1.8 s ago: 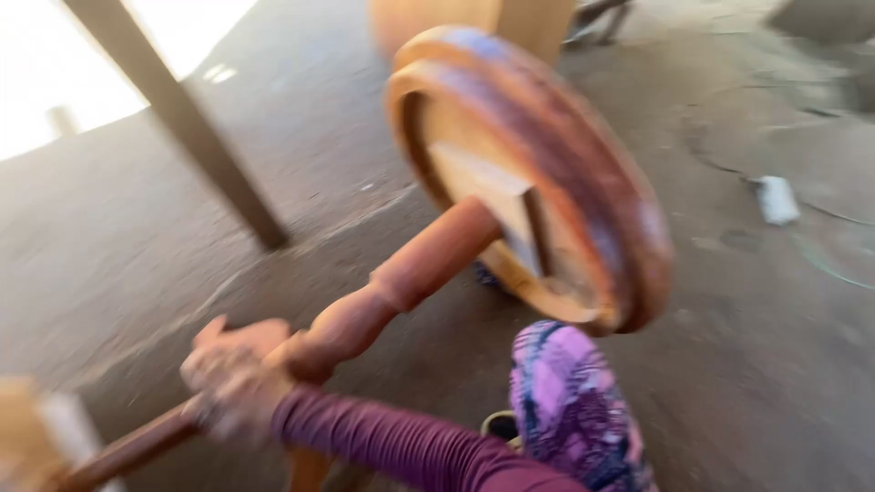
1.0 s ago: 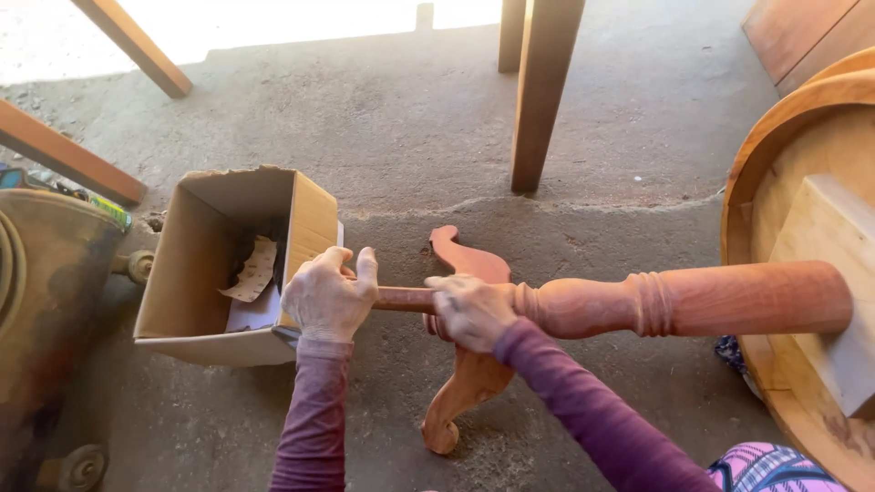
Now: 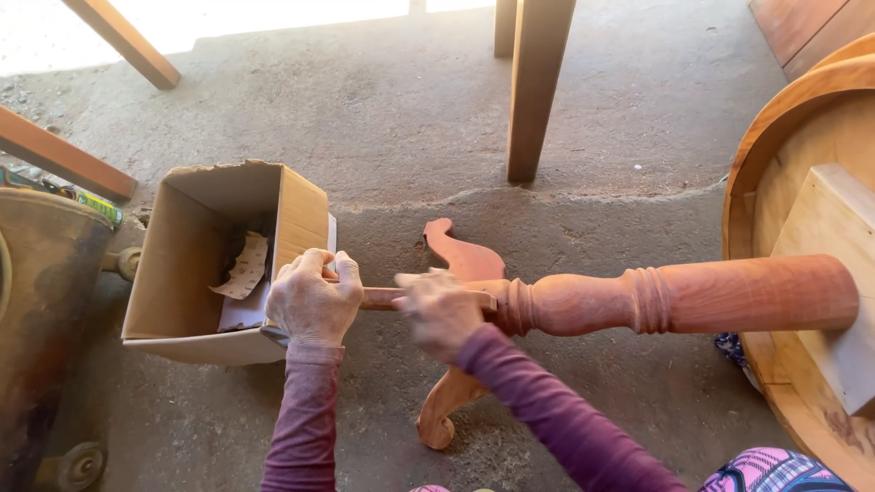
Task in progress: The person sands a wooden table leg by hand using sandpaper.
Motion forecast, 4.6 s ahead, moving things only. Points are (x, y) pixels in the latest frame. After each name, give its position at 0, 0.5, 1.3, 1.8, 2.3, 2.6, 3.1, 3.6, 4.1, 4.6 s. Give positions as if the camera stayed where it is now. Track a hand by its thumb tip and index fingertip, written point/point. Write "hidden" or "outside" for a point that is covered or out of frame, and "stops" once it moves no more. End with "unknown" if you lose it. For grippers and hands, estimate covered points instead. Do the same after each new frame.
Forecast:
folded dark gray sandpaper: hidden hidden hidden (495, 328) (461, 294) (420, 284) (425, 287) (430, 290) (435, 294) (461, 302)
left hand: (340, 256)/(331, 262) (339, 256)/(332, 262) (334, 259)/(329, 262) (336, 255)/(332, 258) (288, 267)/(297, 250) (295, 274)/(302, 255) (300, 282)/(285, 254) (299, 284)/(292, 256) stops
right hand: (410, 296)/(415, 281) (441, 319)/(448, 278) (469, 326)/(468, 288) (483, 308)/(478, 279) (443, 285)/(431, 268) (407, 285)/(402, 283) (379, 288)/(361, 285) (376, 278)/(381, 297) (418, 293)/(408, 282) (445, 294)/(435, 284)

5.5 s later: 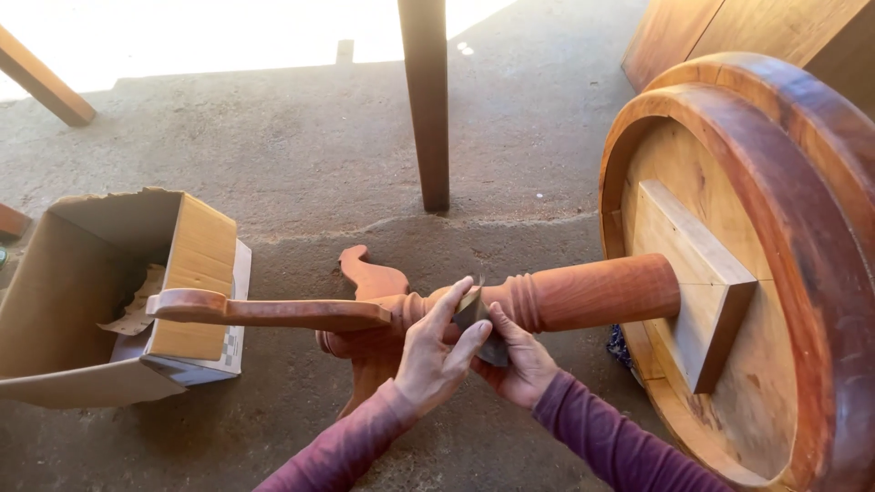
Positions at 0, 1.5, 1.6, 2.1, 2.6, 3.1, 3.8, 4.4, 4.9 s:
folded dark gray sandpaper: (479, 325) (503, 278) (475, 302) (447, 313) (450, 321) (461, 318) (539, 261) (566, 257) (599, 257)
left hand: (488, 327)/(466, 274) (506, 284)/(497, 286) (497, 312)/(489, 293) (460, 319)/(451, 300) (463, 324)/(452, 305) (476, 320)/(466, 301) (549, 263)/(540, 283) (569, 267)/(557, 278) (604, 266)/(592, 272)
right hand: (501, 304)/(476, 306) (551, 267)/(563, 266) (551, 269)/(562, 267) (550, 270)/(562, 267) (553, 270)/(565, 270) (551, 270)/(563, 268) (601, 273)/(607, 272) (600, 340)/(606, 331) (677, 294)/(655, 271)

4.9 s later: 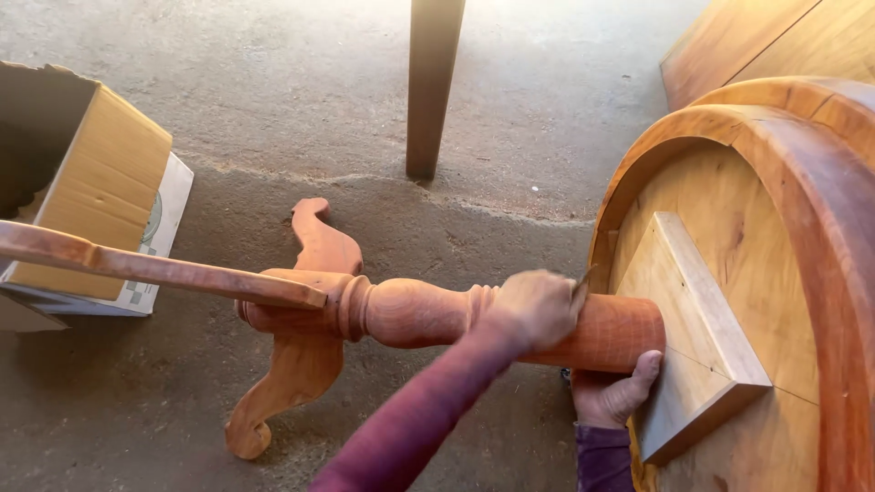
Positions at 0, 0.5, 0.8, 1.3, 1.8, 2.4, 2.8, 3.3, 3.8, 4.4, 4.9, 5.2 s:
folded dark gray sandpaper: (580, 287) (622, 290) (641, 294) (653, 322) (592, 304) (411, 272) (296, 382) (416, 280) (419, 266) (414, 284) (383, 306) (391, 291)
left hand: (582, 301)/(566, 301) (623, 314)/(606, 310) (633, 309)/(623, 292) (644, 343)/(663, 318) (582, 321)/(576, 291) (412, 293)/(405, 270) (331, 397)/(327, 362) (415, 289)/(405, 273) (417, 279)/(407, 261) (412, 297)/(410, 282) (369, 310)/(356, 272) (385, 300)/(376, 278)
right hand: (656, 354)/(636, 314) (649, 357)/(629, 314) (646, 363)/(621, 317) (656, 373)/(629, 317) (647, 368)/(628, 317) (478, 377)/(478, 363) (454, 300)/(476, 282) (455, 296)/(477, 293) (449, 296)/(468, 289) stops

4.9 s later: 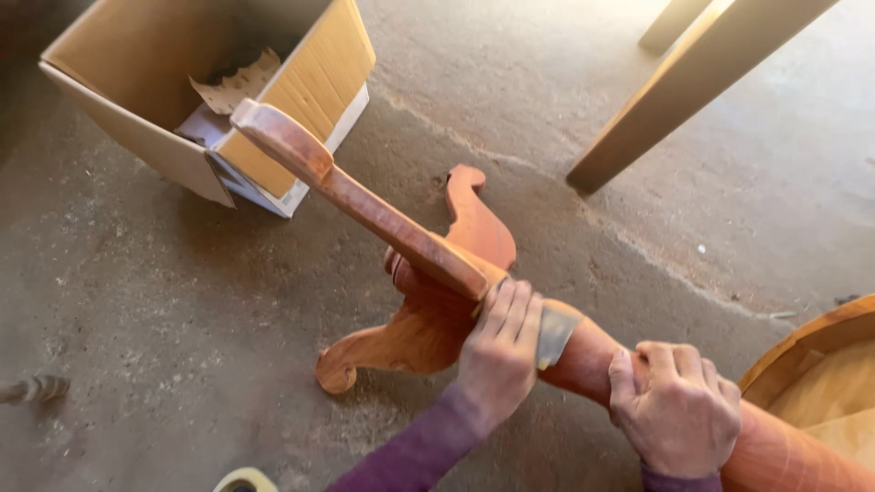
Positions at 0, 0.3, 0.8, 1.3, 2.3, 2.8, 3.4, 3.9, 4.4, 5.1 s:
folded dark gray sandpaper: (550, 332) (559, 317) (560, 301) (543, 357) (589, 379) (518, 316) (492, 254) (435, 213) (418, 194) (311, 113)
left hand: (528, 327)/(537, 284) (549, 324)/(546, 296) (560, 305)/(552, 295) (536, 358)/(548, 325) (576, 351)/(613, 347) (465, 324)/(492, 314) (285, 59)/(261, 40) (276, 85)/(303, 82) (268, 111)/(289, 111) (253, 125)/(252, 125)
right hand: (622, 349)/(644, 347) (621, 356)/(645, 355) (617, 354)/(642, 352) (622, 352)/(648, 353) (523, 463)/(628, 365) (498, 308)/(519, 234) (506, 252)/(501, 245) (444, 213)/(409, 233) (430, 189)/(390, 202) (336, 121)/(294, 135)

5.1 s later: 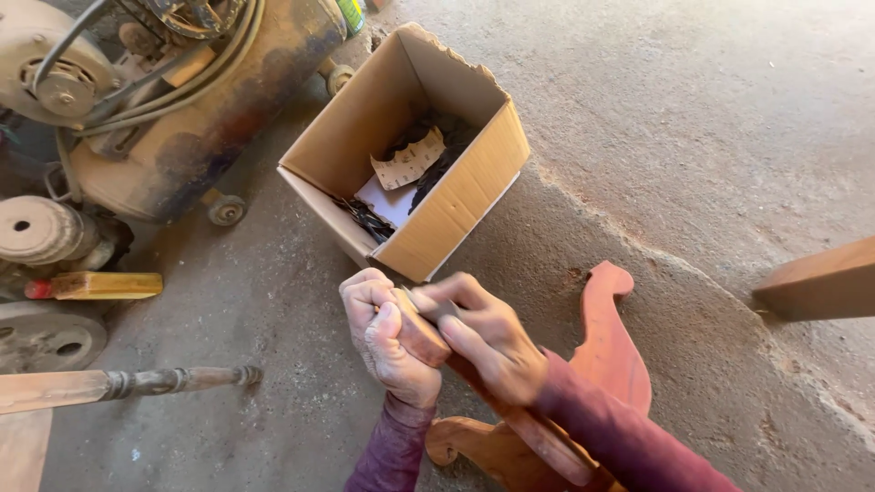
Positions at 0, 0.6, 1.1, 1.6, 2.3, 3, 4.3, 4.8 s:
folded dark gray sandpaper: (435, 309) (560, 442) (598, 445) (574, 420) (505, 397) (499, 414) (543, 432) (553, 444)
left hand: (388, 312)/(388, 302) (390, 316)/(393, 309) (398, 304)/(398, 296) (397, 309)/(393, 298) (392, 314)/(390, 303) (400, 307)/(399, 300) (424, 305)/(425, 306) (416, 311)/(417, 313)
right hand: (454, 326)/(418, 323) (569, 455)/(528, 438) (608, 450)/(569, 438) (579, 421)/(547, 413) (513, 416)/(499, 370) (508, 440)/(499, 392) (553, 452)/(539, 403) (564, 459)/(544, 414)

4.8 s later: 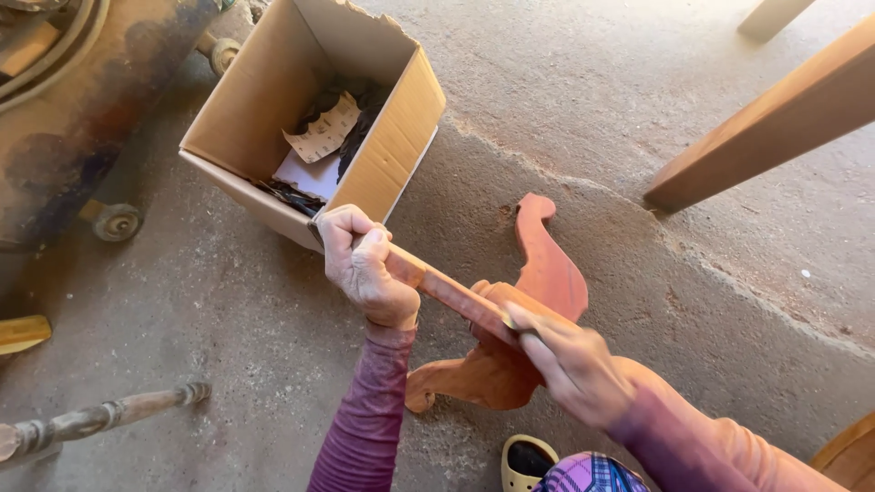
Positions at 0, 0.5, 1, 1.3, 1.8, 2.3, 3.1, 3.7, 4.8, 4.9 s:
folded dark gray sandpaper: (518, 327) (525, 321) (622, 347) (561, 322) (547, 311) (555, 309) (509, 282) (551, 295) (549, 289) (526, 280)
left hand: (374, 234)/(376, 237) (371, 238)/(370, 236) (377, 227)/(374, 222) stops
right hand: (529, 336)/(506, 304) (534, 318)/(500, 308) (628, 329)/(589, 329) (570, 337)/(541, 320) (549, 322)/(519, 309) (559, 321)/(527, 308) (524, 297)/(505, 285) (561, 303)/(539, 296) (553, 303)/(531, 294) (540, 287)/(520, 277)

